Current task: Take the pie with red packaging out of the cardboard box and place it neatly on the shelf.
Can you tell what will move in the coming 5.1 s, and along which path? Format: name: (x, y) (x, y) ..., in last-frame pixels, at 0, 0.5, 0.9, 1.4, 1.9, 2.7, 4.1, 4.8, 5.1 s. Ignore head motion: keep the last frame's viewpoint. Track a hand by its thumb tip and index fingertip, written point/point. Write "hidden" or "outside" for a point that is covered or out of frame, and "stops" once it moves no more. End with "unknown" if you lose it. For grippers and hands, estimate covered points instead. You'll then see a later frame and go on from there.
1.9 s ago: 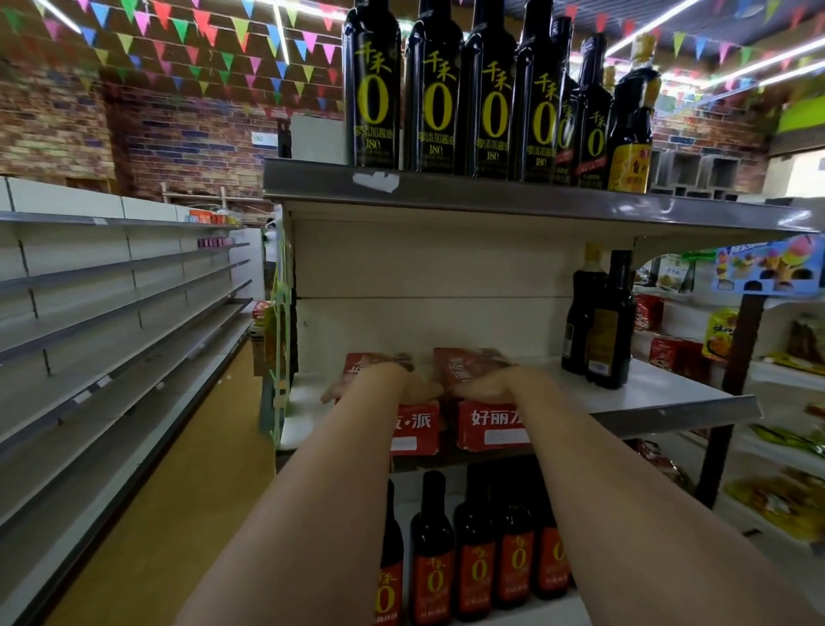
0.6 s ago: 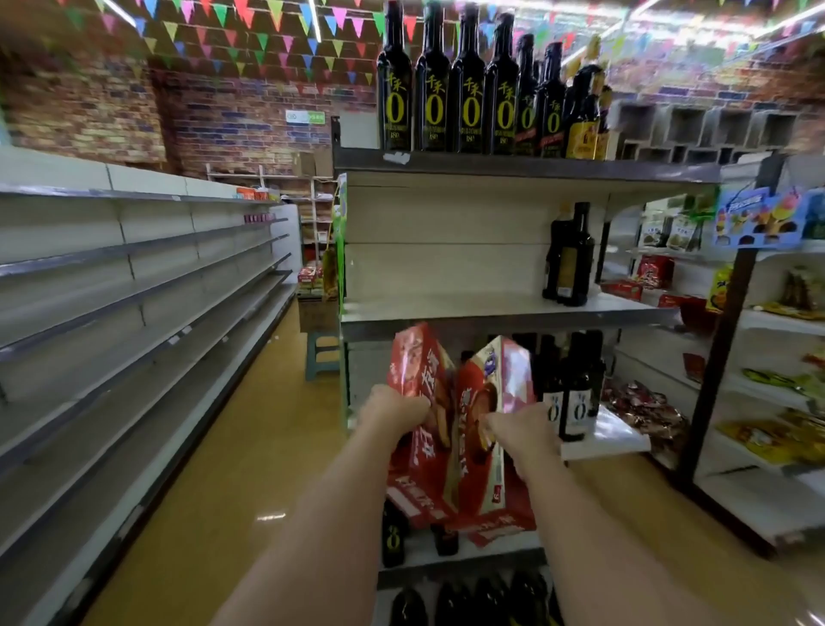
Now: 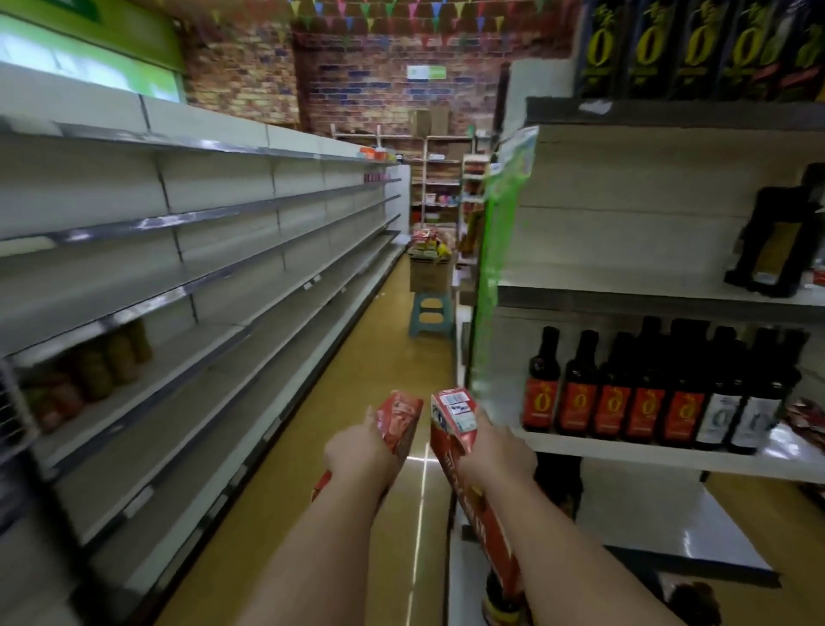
red Choco Pie box: (387, 436) (291, 369) (302, 338) (329, 313) (331, 279) (355, 250) (353, 222) (332, 211) (322, 214)
red Choco Pie box: (469, 478) (355, 413) (356, 372) (369, 341) (358, 302) (379, 268) (367, 234) (341, 217) (331, 221)
left hand: (388, 449)/(370, 398) (294, 386)/(287, 349) (300, 355)/(294, 338) (330, 329)/(321, 313) (331, 291)/(324, 280) (355, 261)/(346, 252) (354, 226)/(342, 219) (332, 211)/(320, 213) (320, 215)/(314, 219)
right hand: (457, 452)/(478, 401) (340, 387)/(364, 359) (347, 350)/(365, 331) (361, 325)/(375, 311) (351, 285)/(364, 281) (373, 258)/(381, 249) (363, 224)/(365, 221) (340, 208)/(341, 206) (332, 210)/(334, 212)

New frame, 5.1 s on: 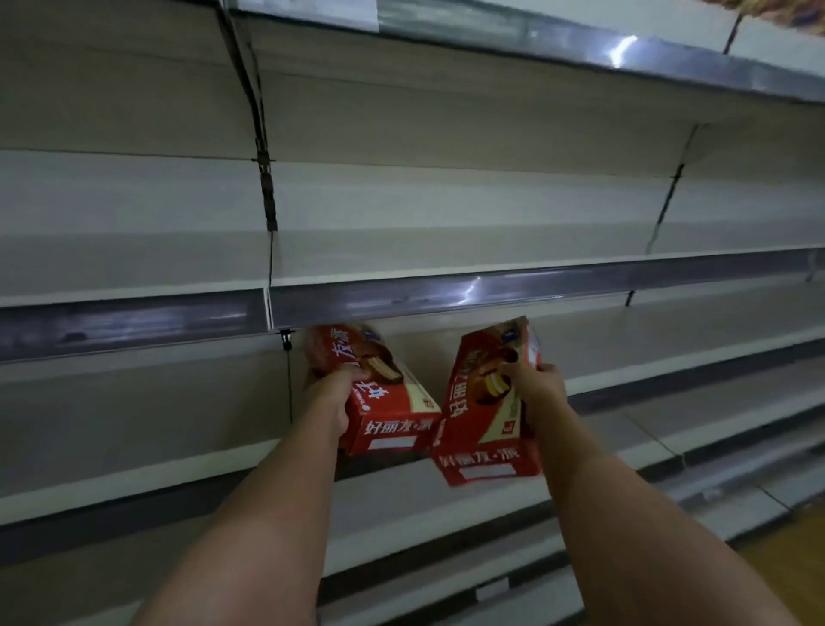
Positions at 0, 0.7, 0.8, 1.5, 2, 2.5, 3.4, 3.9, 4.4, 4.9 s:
red Choco Pie box: (374, 387) (415, 377) (420, 377) (422, 361) (379, 360) (370, 360) (366, 337) (384, 332) stops
red Choco Pie box: (487, 400) (533, 360) (534, 363) (536, 362) (536, 362) (536, 362) (536, 362) (523, 365) (484, 369) (372, 360)
left hand: (382, 378)/(364, 382) (391, 362)/(366, 395) (401, 361)/(372, 389) (341, 336)/(356, 362) (344, 370)/(328, 362) (308, 365)/(280, 351) (308, 357)/(281, 341) (452, 341)/(453, 364) (429, 368)/(429, 371) (301, 377)/(294, 363)
right hand: (497, 368)/(520, 370) (538, 352)/(576, 372) (531, 357)/(574, 354) (428, 352)/(415, 374) (423, 374)/(441, 357) (418, 357)/(425, 345) (415, 331)/(428, 327) (574, 337)/(600, 330) (540, 352)/(545, 371) (432, 358)/(436, 361)

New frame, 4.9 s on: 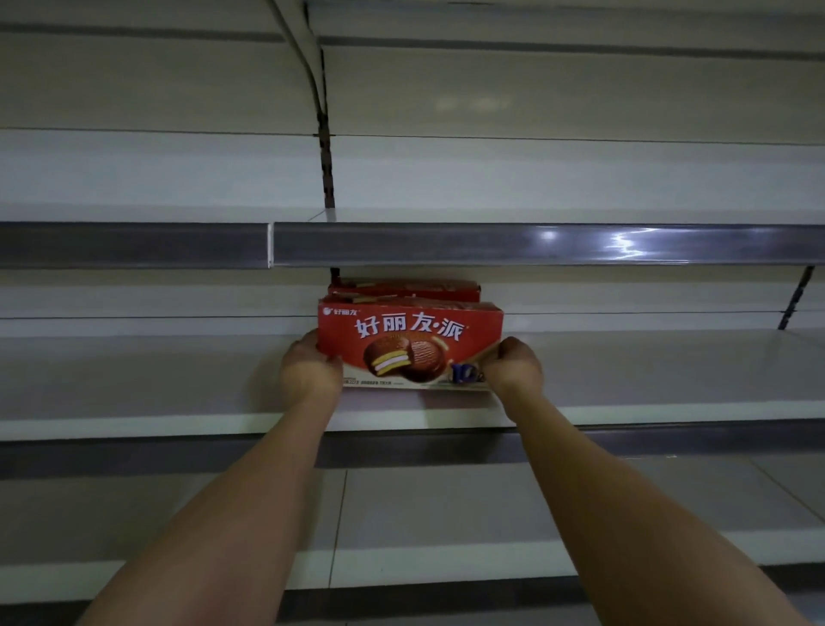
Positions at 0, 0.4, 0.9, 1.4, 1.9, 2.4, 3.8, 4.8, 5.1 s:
red Choco Pie box: (410, 343) (411, 334) (410, 324) stops
left hand: (333, 351)/(330, 337) (362, 335)/(349, 328) (376, 324)/(341, 321) (399, 342)/(389, 350) (543, 416)/(537, 419) outside unknown
right hand: (481, 350)/(487, 355) (467, 336)/(468, 344) (449, 327)/(457, 331) (499, 354)/(513, 351) (680, 526)/(712, 525) unknown

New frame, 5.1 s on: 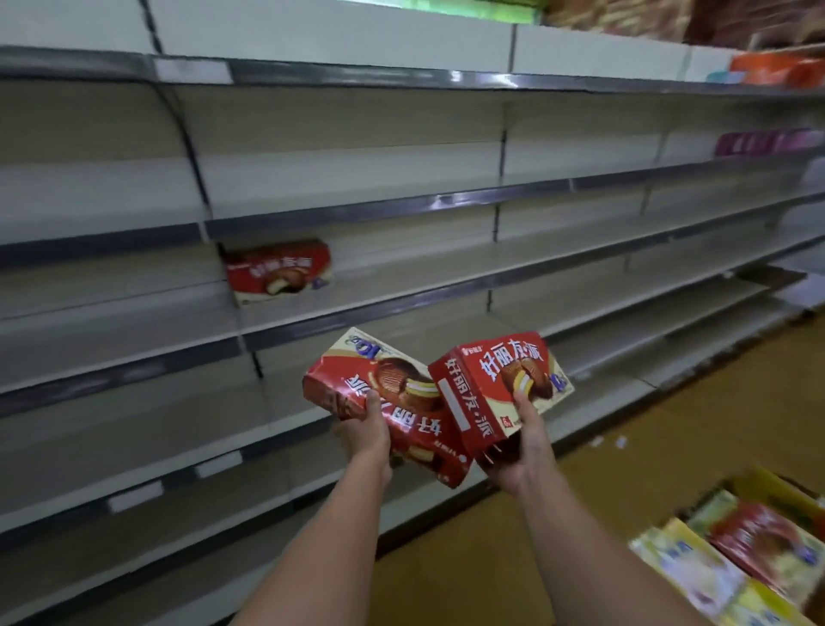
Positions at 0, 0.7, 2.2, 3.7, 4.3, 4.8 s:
red Choco Pie box: (389, 404) (276, 335) (311, 283) (288, 281) (288, 278) (283, 275)
red Choco Pie box: (503, 388) (374, 305) (407, 275) stops
left hand: (374, 391)/(363, 412) (250, 324)/(246, 350) (260, 270)/(287, 285) (250, 292)/(229, 290) (296, 282)/(295, 286) (362, 266)/(366, 287)
right hand: (506, 386)/(484, 404) (385, 298)/(372, 313) (325, 278)/(316, 297) (319, 277)/(332, 277) (361, 252)/(365, 252) (438, 257)/(451, 270)

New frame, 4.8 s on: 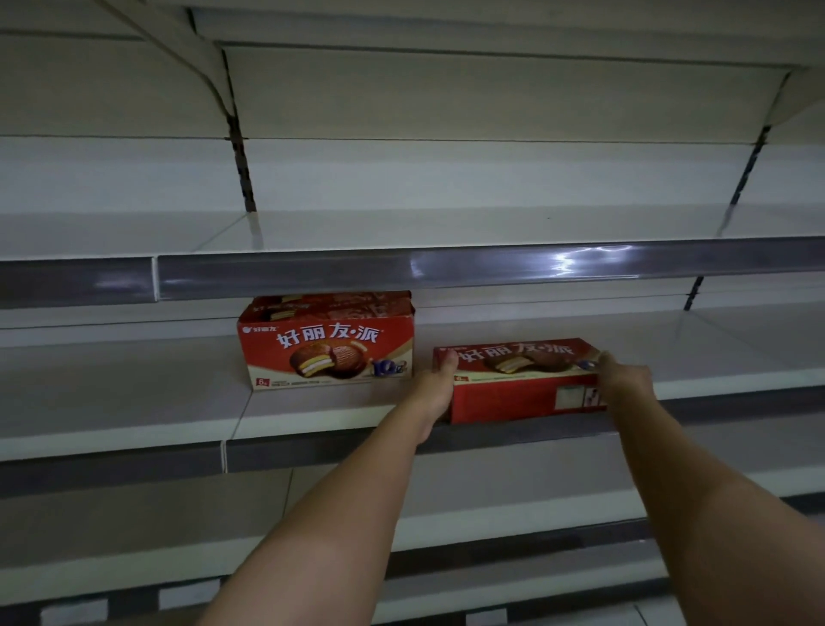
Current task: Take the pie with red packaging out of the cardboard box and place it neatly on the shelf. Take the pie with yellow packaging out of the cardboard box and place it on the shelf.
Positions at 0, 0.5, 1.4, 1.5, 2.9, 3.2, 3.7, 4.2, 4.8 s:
red Choco Pie box: (522, 377) (454, 376) (328, 375) (327, 373) (319, 376) stops
left hand: (452, 350)/(455, 381) (366, 401)/(361, 370) (245, 394)/(230, 381) (245, 391)/(229, 374) outside/(426, 599) outside unknown
right hand: (600, 351)/(620, 375) (533, 385)/(533, 397) (382, 346)/(395, 358) (389, 345)/(400, 357) outside unknown

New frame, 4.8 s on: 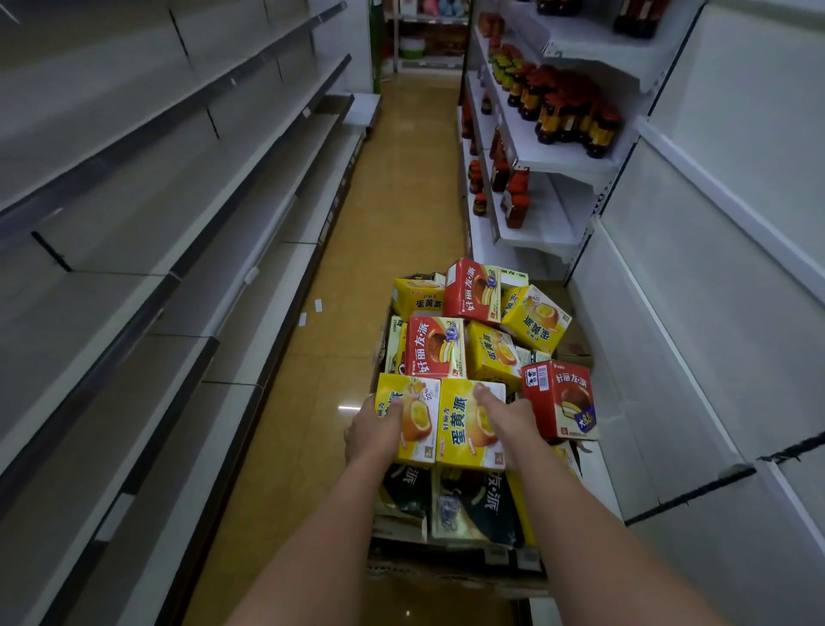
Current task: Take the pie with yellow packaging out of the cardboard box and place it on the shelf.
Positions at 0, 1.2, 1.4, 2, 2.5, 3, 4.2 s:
yellow custard pie box: (407, 418) outside outside outside outside outside outside
yellow custard pie box: (472, 423) outside outside outside outside outside outside
left hand: (396, 392)/(395, 401) outside outside outside outside outside outside
right hand: (476, 383)/(521, 399) (24, 402)/outside outside outside outside outside outside

